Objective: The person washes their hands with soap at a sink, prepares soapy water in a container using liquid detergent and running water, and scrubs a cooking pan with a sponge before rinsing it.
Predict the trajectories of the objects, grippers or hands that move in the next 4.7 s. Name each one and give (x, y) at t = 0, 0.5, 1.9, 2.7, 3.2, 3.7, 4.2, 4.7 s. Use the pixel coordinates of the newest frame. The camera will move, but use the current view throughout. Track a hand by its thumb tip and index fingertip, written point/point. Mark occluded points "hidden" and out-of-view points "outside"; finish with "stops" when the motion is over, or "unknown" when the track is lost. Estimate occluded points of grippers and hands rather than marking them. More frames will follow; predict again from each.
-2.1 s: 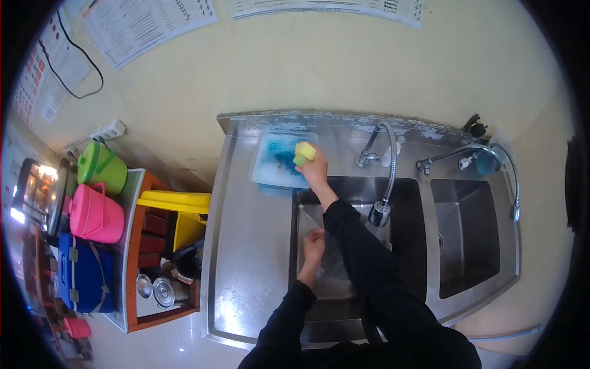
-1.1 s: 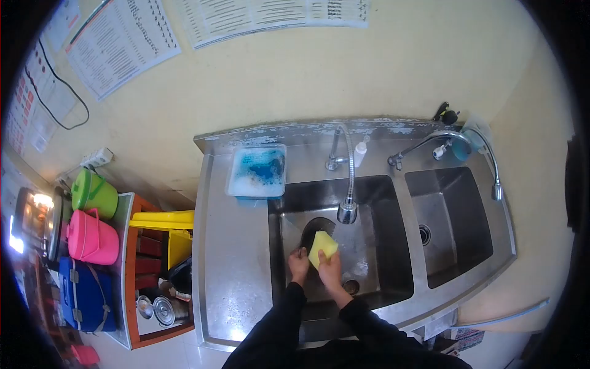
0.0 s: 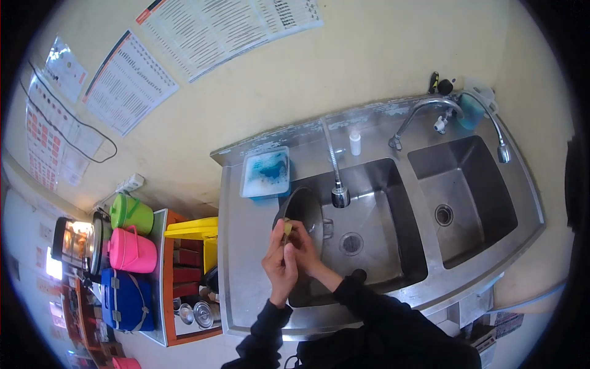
yellow-green sponge: (288, 230) (280, 220) hidden (264, 177) (274, 176) (267, 161) (287, 218) (260, 253)
dark two-handled cooking pan: (301, 221) (308, 232) (291, 240) (292, 256) (292, 255) (291, 255) (270, 238) (280, 272)
left hand: (291, 245)/(291, 235) (275, 249)/(279, 239) (263, 261)/(273, 258) (271, 270)/(283, 275) (274, 267)/(283, 281) (264, 268)/(275, 272) (272, 265)/(277, 275) (240, 290)/(241, 278)
right hand: (283, 240)/(285, 226) (283, 226)/(284, 216) (276, 260)/(279, 259) (267, 175)/(269, 164) (276, 182)/(272, 180) (273, 156)/(273, 155) (284, 234)/(285, 230) (262, 261)/(265, 243)

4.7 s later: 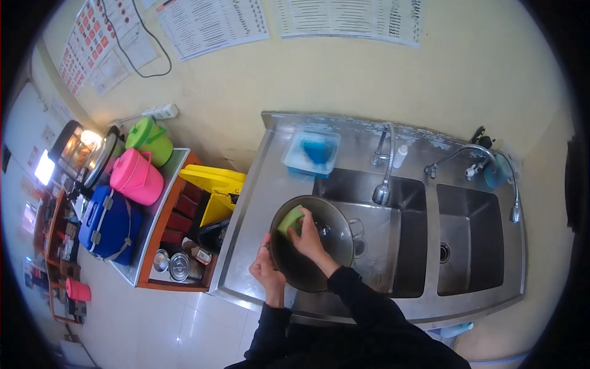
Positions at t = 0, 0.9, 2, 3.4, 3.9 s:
yellow-green sponge: (291, 220) (267, 258) (278, 246) (269, 251) (299, 260)
dark two-handled cooking pan: (313, 243) (282, 242) (295, 236) (293, 230) (307, 220)
left hand: (265, 250)/(269, 237) (237, 257)/(243, 246) (260, 249)/(274, 248) (253, 247)/(266, 245) (287, 245)/(295, 247)
right hand: (291, 228)/(300, 212) (269, 265)/(274, 252) (285, 243)/(286, 234) (273, 246)/(273, 237) (297, 252)/(300, 248)

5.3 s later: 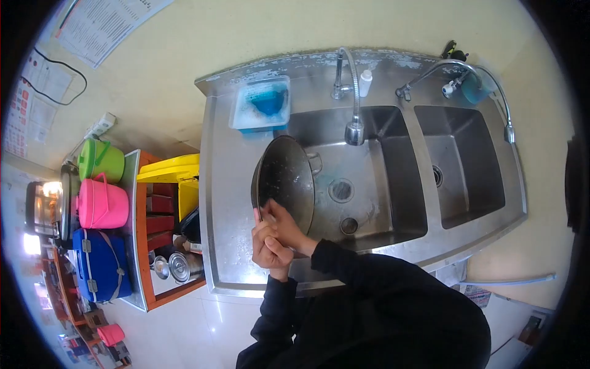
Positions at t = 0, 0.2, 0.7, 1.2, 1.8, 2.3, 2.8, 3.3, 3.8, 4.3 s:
yellow-green sponge: (268, 220) (280, 237) (288, 221) (292, 200) (253, 206) (239, 195) (259, 149) (228, 200) (232, 207) (260, 192)
dark two-handled cooking pan: (284, 187) (277, 189) (280, 192) (271, 196) (275, 191) (269, 192) (260, 202) (266, 193) (271, 197) (270, 206)
left hand: (266, 235)/(275, 235) (256, 235)/(267, 232) (263, 234)/(273, 233) (247, 242)/(259, 243) (249, 239)/(261, 243) (230, 235)/(245, 239) (222, 235)/(238, 236) (221, 227)/(239, 228) (226, 229)/(243, 231) (229, 235)/(244, 236)
right hand: (263, 215)/(267, 213) (275, 222)/(280, 219) (287, 215)/(288, 204) (286, 206)/(288, 196) (257, 205)/(261, 196) (240, 197)/(243, 191) (251, 155)/(254, 151) (232, 200)/(232, 190) (235, 211)/(239, 200) (262, 188)/(262, 181)

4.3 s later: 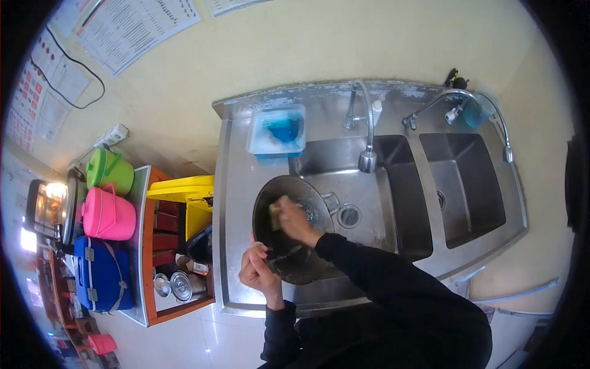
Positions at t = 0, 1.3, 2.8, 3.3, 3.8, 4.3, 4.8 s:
yellow-green sponge: (275, 216) (286, 195) (282, 134) stops
dark two-handled cooking pan: (293, 228) (272, 232) (370, 201) (373, 193) (369, 203) (367, 212) (347, 201)
left hand: (253, 254)/(266, 256) (231, 267)/(246, 273) (368, 187)/(364, 192) (370, 199)/(371, 203) (354, 170)/(362, 172) (371, 167)/(369, 165) (339, 213)/(344, 199)
right hand: (279, 212)/(278, 205) (290, 215)/(284, 209) (365, 177)/(358, 179) (375, 203)/(373, 198) (374, 202)/(370, 201) (370, 199)/(366, 198) (355, 188)/(352, 188)

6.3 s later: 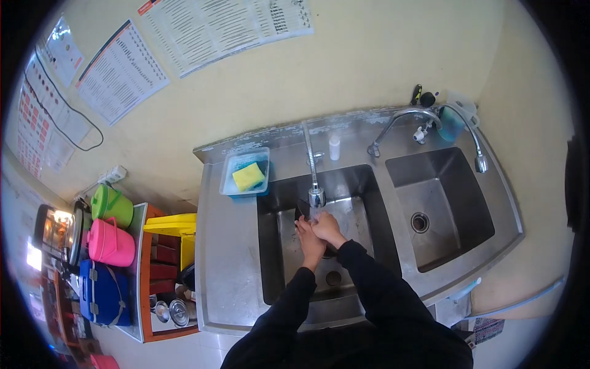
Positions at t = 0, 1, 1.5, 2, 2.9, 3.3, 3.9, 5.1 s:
dark two-handled cooking pan: (311, 221) (335, 229) (340, 222) (335, 222) (319, 215) (316, 221) (306, 219) (319, 224)
left hand: (322, 230)/(303, 216) (308, 236)/(300, 220) (325, 229)/(315, 215) (312, 227)/(301, 215) (284, 222)/(287, 219) (279, 220)/(283, 216) (293, 239)/(277, 236) (288, 219)/(284, 212)
right hand: (311, 221)/(316, 220) (313, 215)/(311, 214) (313, 208)/(312, 210) (309, 216)/(305, 227) (328, 251)/(321, 234) (325, 252)/(317, 239) (326, 256)/(318, 250) (345, 251)/(338, 248)

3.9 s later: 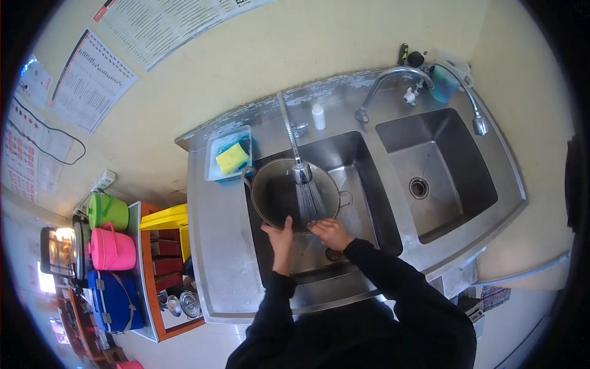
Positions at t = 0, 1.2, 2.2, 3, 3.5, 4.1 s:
dark two-handled cooking pan: (295, 196) (310, 200) (328, 203) (307, 202) (313, 206) (311, 214)
left hand: (284, 218)/(268, 217) (276, 198)/(272, 192) (308, 192)/(306, 191) (280, 233)/(284, 222) (287, 237)/(285, 225) (285, 244)/(283, 233)
right hand: (320, 233)/(310, 228) (340, 227)/(333, 223) (331, 228)/(326, 221) (319, 237)/(311, 226) (319, 239)/(318, 226) (323, 245)/(316, 233)

